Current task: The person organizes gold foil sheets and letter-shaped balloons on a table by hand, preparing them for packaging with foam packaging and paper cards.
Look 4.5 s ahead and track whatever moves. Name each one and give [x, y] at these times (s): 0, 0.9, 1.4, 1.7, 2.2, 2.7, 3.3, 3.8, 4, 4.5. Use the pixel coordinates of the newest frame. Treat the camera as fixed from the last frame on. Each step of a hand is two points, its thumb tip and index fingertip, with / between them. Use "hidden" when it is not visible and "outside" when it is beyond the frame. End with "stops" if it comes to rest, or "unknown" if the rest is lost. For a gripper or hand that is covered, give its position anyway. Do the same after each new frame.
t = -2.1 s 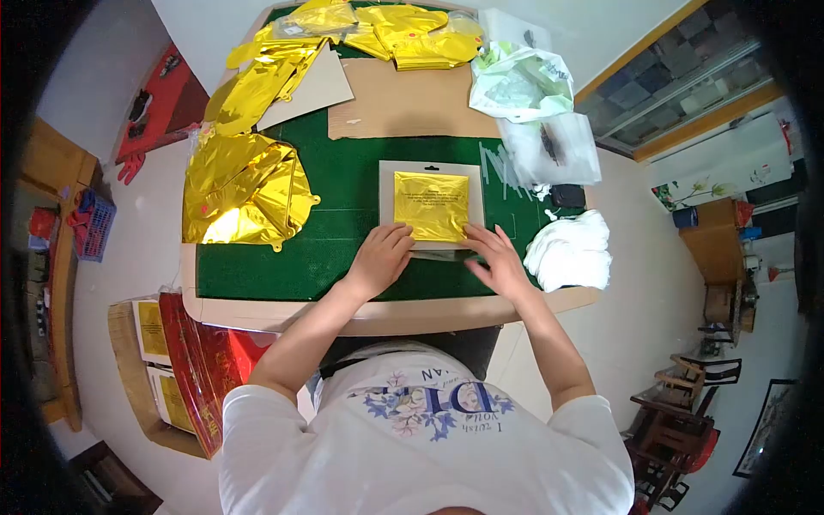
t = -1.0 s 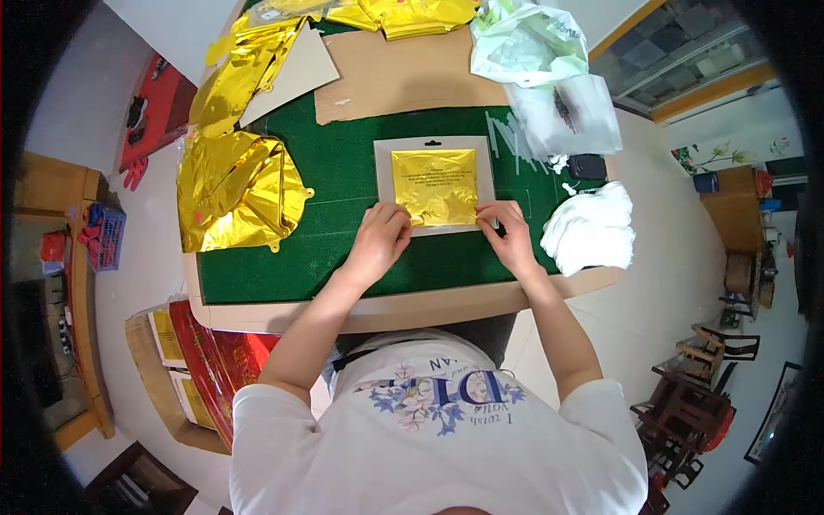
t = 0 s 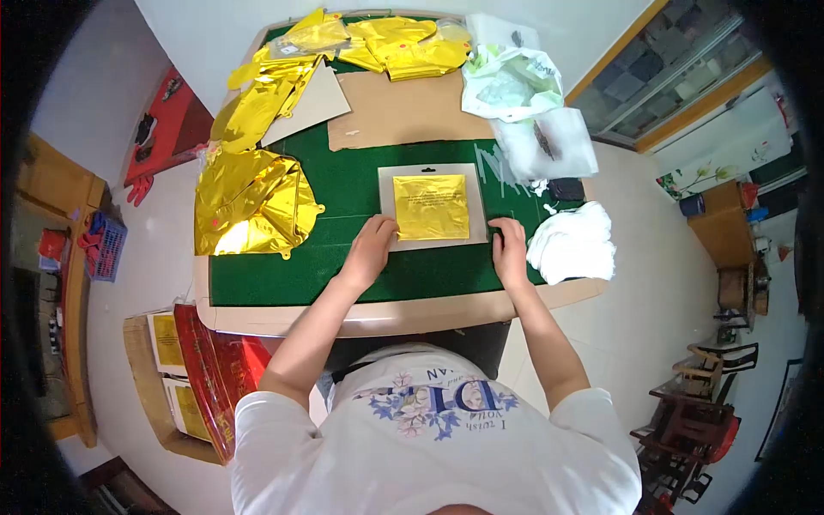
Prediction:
packaged gold foil with paper card: [431, 206] [417, 210] [153, 290] [139, 393] [166, 343] stops
gold letter A foil balloon: [270, 206] [270, 206] [270, 206] [270, 206] [270, 206] [270, 206] [265, 205] [311, 225] [324, 233] [380, 222]
crumpled gold foil balloon: [229, 212] [229, 212] [229, 212] [229, 212] [229, 212] [229, 212] [221, 204] [242, 241] [251, 242] [296, 242]
left hand: [390, 236]/[394, 228] [385, 248]/[392, 261] [145, 344]/[155, 337] [136, 421]/[134, 411] [180, 276]/[172, 269] [291, 229]/[273, 218] [248, 216]/[233, 205] [327, 259]/[303, 236] [342, 267]/[314, 242] [274, 272]/[260, 258]
right hand: [498, 236]/[493, 224] [471, 247]/[470, 245] [466, 258]/[463, 254] [465, 261]/[460, 255] [492, 254]/[489, 250] [630, 400]/[630, 401] [531, 376]/[528, 372] [356, 268]/[353, 257] [374, 273]/[375, 267] [485, 209]/[486, 214]

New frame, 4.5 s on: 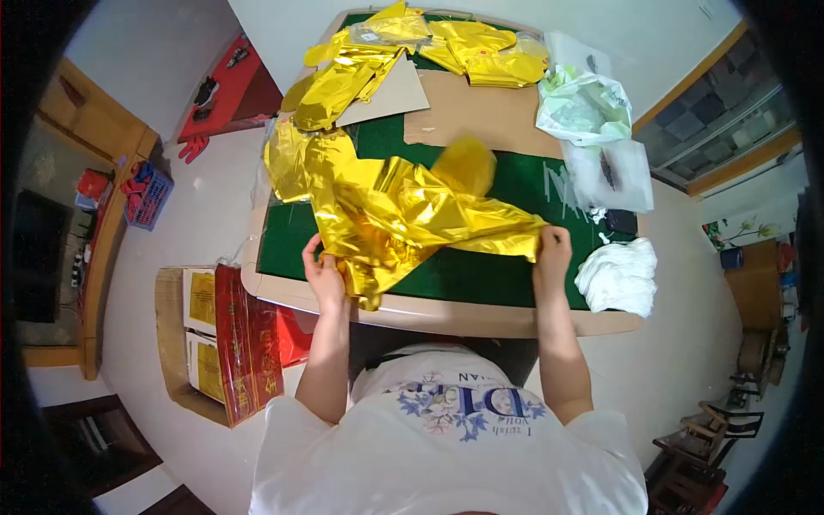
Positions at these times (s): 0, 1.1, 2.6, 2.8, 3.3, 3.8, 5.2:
gold letter A foil balloon: [444, 221] [472, 237] [469, 244] [466, 247] [465, 244] [463, 244] [478, 240]
crumpled gold foil balloon: [358, 225] [354, 208] [321, 175] [286, 166] [304, 160] stops
left hand: [331, 251]/[319, 235] [323, 210]/[316, 203] [352, 151]/[361, 145] [270, 167]/[293, 139] [344, 194]/[313, 155] [340, 165]/[338, 156] [451, 277]/[459, 234]
right hand: [546, 227]/[547, 232] [573, 281]/[575, 280] [574, 280]/[578, 271] [573, 279]/[577, 270] [571, 280]/[574, 271] [570, 279]/[573, 270] [576, 251]/[574, 246]

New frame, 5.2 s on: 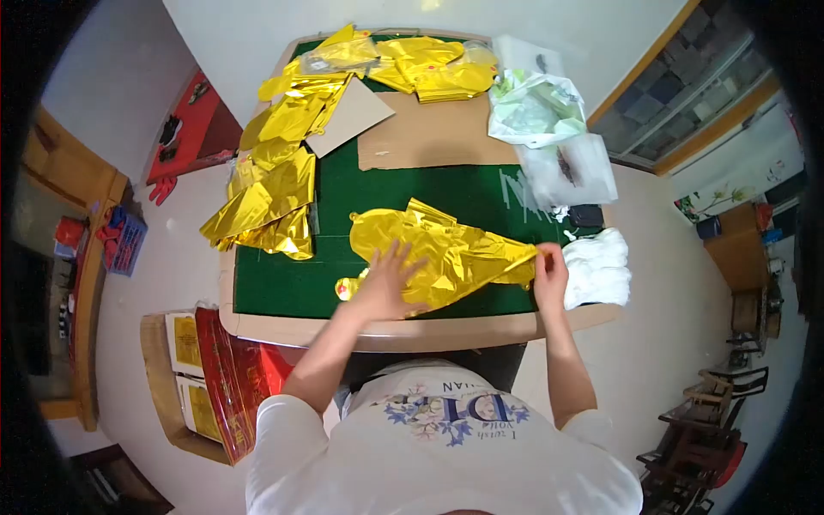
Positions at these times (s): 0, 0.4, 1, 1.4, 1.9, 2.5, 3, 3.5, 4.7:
gold letter A foil balloon: [440, 257] [448, 246] [446, 233] [446, 239] [420, 229] [422, 213] [429, 216] [446, 223] [446, 223]
gold foil balloon with red valve: [453, 80] [453, 80] [453, 80] [453, 80] [453, 80] [453, 80] [453, 80] [452, 77] [461, 50]
left hand: [418, 297]/[420, 255] [452, 298]/[444, 272] [450, 310]/[445, 284] [448, 291]/[449, 281] [341, 205]/[341, 210] [399, 221]/[397, 194] [412, 202]/[406, 186] [410, 193]/[410, 181] [413, 195]/[414, 186]
right hand: [540, 254]/[538, 249] [528, 166]/[525, 157] [499, 224]/[506, 207] [510, 245]/[515, 227] [490, 263]/[495, 242] [479, 217]/[478, 198] [470, 167]/[468, 154] [459, 91]/[473, 82] [498, 20]/[497, 13]

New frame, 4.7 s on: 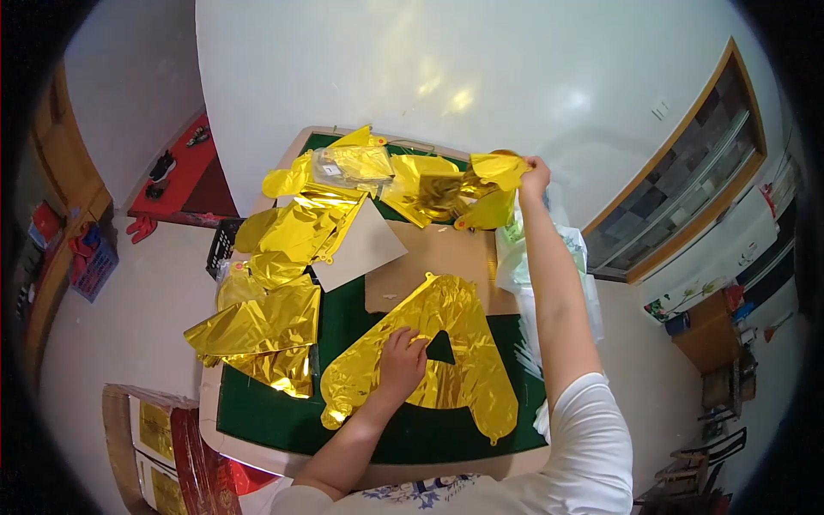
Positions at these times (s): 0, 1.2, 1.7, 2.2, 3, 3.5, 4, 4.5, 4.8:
gold foil balloon with red valve: [483, 191] [531, 122] [534, 176] [540, 254] [409, 364] [424, 372] [442, 372] [448, 369] [452, 371]
left hand: [422, 351]/[424, 341] [422, 351]/[423, 342] [421, 351]/[422, 343] [425, 368]/[406, 324] [396, 428]/[395, 420] [430, 381]/[441, 357] [420, 364]/[420, 340] unknown
right hand: [525, 163]/[525, 154] [573, 100]/[574, 96] [572, 117]/[570, 115] [617, 193]/[595, 208] [469, 309]/[482, 296] [493, 375]/[492, 358] [498, 373]/[498, 354] [459, 378]/[457, 357] [457, 399]/[452, 377]

